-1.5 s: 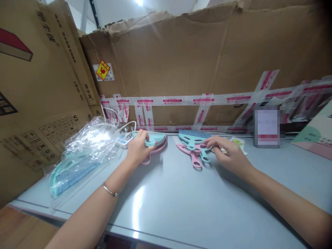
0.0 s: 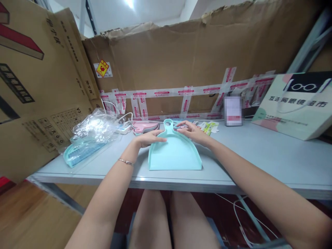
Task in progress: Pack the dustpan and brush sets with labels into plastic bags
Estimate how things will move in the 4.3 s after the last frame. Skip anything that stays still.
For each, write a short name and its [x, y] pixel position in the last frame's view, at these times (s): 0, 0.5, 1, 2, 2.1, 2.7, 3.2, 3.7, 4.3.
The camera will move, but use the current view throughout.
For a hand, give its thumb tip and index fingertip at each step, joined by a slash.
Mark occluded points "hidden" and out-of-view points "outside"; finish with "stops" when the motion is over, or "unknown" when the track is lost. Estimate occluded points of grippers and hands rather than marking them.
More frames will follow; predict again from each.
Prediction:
teal dustpan: [174, 151] [170, 151] [170, 150] [169, 147] [170, 146] [170, 148] [168, 148] [168, 151] [167, 147]
teal hand brush: [182, 128] [179, 127] [202, 108] [167, 143] [167, 142] [169, 144] [168, 143] [168, 145] [166, 143]
right hand: [178, 128]/[178, 127] [187, 131]/[184, 128] [212, 105]/[209, 104] [170, 130]/[174, 132] [170, 130]/[173, 132] [171, 131]/[173, 131] [169, 132]/[169, 131] [168, 134]/[167, 133] [174, 140]/[168, 137]

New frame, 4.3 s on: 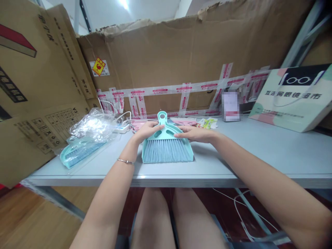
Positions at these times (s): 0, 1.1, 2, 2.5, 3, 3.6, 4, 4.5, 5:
teal dustpan: [167, 144] [163, 140] [161, 125] [164, 124] [166, 124] [168, 131] [169, 131] [176, 123] [176, 121]
teal hand brush: [166, 139] [162, 135] [157, 123] [160, 120] [163, 120] [165, 127] [166, 127] [174, 118] [173, 117]
yellow-green paper label: [207, 124] [205, 112] [163, 122] [166, 120] [169, 120] [173, 127] [174, 126] [180, 120] [179, 120]
clear plastic bag: [92, 127] [92, 127] [92, 127] [92, 127] [92, 127] [93, 123] [144, 106] [165, 110] [163, 111]
left hand: [165, 126]/[160, 132] [159, 123]/[155, 129] [146, 114]/[151, 118] [158, 113]/[161, 115] [165, 126]/[164, 119] [116, 127]/[109, 123] [140, 119]/[143, 108] [159, 131]/[172, 122] [147, 112]/[149, 115]
right hand: [174, 136]/[168, 133] [209, 114]/[205, 111] [165, 140]/[162, 125] [163, 140]/[162, 123] [177, 117]/[176, 114] [173, 127]/[173, 123] [175, 125]/[174, 121] [180, 121]/[181, 116] [180, 121]/[182, 115]

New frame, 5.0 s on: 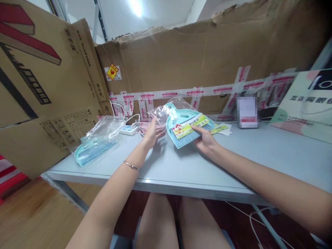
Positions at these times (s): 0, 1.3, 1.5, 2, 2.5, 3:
teal dustpan: [186, 125] [178, 127] [177, 130] [177, 128] [178, 126] [182, 120]
teal hand brush: [183, 121] [177, 123] [176, 126] [176, 125] [178, 123] [181, 116]
yellow-green paper label: [190, 126] [179, 130] [177, 131] [177, 128] [179, 126] [184, 123]
clear plastic bag: [173, 115] [177, 119] [176, 126] [176, 127] [178, 127] [180, 122]
left hand: [156, 115]/[158, 119] [171, 133]/[169, 127] [171, 132]/[170, 130] [167, 126]/[168, 127] [168, 130]/[168, 132] [173, 130]/[169, 122]
right hand: [190, 126]/[192, 120] [189, 126]/[189, 127] [188, 129]/[189, 131] [188, 133]/[187, 126] [189, 131]/[189, 129] [192, 129]/[194, 124]

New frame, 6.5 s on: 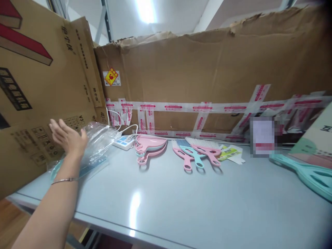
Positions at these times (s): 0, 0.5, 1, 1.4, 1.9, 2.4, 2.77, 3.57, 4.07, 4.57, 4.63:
yellow-green paper label: hidden [289, 172] [270, 174] [268, 173] [263, 171] stops
clear plastic bag: [98, 140] [88, 144] stops
pink dustpan: [151, 142] [154, 141] [153, 141] [152, 141] [149, 126] [146, 144] [173, 153] [173, 162] [181, 167] stops
pink hand brush: [205, 149] [205, 149] [205, 149] [205, 149] [205, 149] [206, 150] [207, 147] [207, 172] [182, 164] stops
left hand: [85, 128]/[60, 119] [153, 148]/[151, 141] [144, 149]/[143, 147] [144, 141]/[140, 142] [126, 125]/[123, 128] [134, 116]/[136, 117] [169, 125]/[174, 119] [175, 133]/[179, 126] [178, 134]/[182, 131] [185, 142]/[181, 137] [185, 142]/[180, 139]

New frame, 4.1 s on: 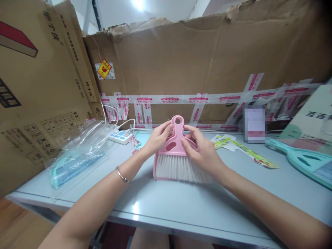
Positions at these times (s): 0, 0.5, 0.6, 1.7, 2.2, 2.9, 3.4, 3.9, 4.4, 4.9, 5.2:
yellow-green paper label: [254, 155] [254, 155] [254, 155] [257, 156] [255, 149] [250, 137] [180, 143] [181, 142] [188, 143] [192, 145] [192, 147]
clear plastic bag: [85, 140] [85, 140] [85, 140] [85, 140] [85, 140] [85, 140] [85, 140] [85, 140] [85, 140] [91, 138] [92, 141]
pink dustpan: [179, 156] [181, 157] [181, 158] [176, 155] [176, 155] [178, 149] [173, 141] [172, 138] [177, 142] [182, 143] [181, 145]
pink hand brush: [179, 153] [180, 153] [179, 154] [175, 151] [175, 151] [176, 144] [168, 136] [167, 134] [172, 136] [177, 137] [176, 139]
left hand: [175, 125]/[179, 122] [182, 132]/[178, 128] [182, 132]/[177, 130] [175, 143]/[174, 137] [175, 143]/[175, 139] [173, 136]/[171, 135] [164, 130]/[165, 130] [174, 137]/[166, 129] [178, 141]/[165, 131] [97, 136]/[88, 135] [87, 130]/[86, 132]
right hand: [183, 140]/[182, 129] [183, 138]/[186, 128] [183, 139]/[183, 135] [246, 145]/[262, 147] unknown

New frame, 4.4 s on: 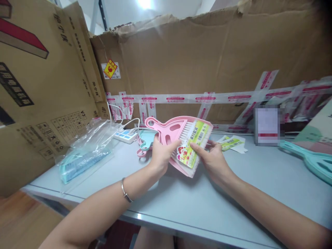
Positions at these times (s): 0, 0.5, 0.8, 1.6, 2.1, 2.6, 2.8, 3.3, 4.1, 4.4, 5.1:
yellow-green paper label: [193, 144] [198, 146] [198, 148] [200, 162] [200, 159] [208, 156] [206, 156] [200, 154] [190, 147] [190, 147] [188, 141]
clear plastic bag: [92, 139] [98, 137] [98, 139] [159, 135] [179, 128] [180, 123] [183, 127] [192, 137] stops
pink dustpan: [183, 142] [188, 143] [187, 145] [188, 163] [191, 154] [195, 147] [195, 148] [193, 145] [190, 146] [190, 146] [190, 139]
pink hand brush: [177, 136] [182, 137] [182, 139] [181, 157] [187, 145] [191, 141] [191, 142] [190, 140] [188, 139] [188, 139] [189, 133]
left hand: [183, 141]/[170, 131] [103, 135]/[95, 134] [94, 129]/[93, 131] [151, 134]/[152, 132] [183, 149]/[183, 151] [159, 127]/[151, 118] [168, 133]/[172, 134] [191, 155]/[182, 143] [173, 142]/[177, 146] [177, 144]/[175, 142] [179, 148]/[175, 142]
right hand: [191, 143]/[201, 140] [193, 144]/[193, 140] [193, 146]/[192, 143] [195, 158]/[191, 157] [195, 156]/[193, 150] [200, 154]/[198, 145] [200, 154]/[198, 146] [200, 150]/[198, 148] [203, 150]/[199, 144] stops

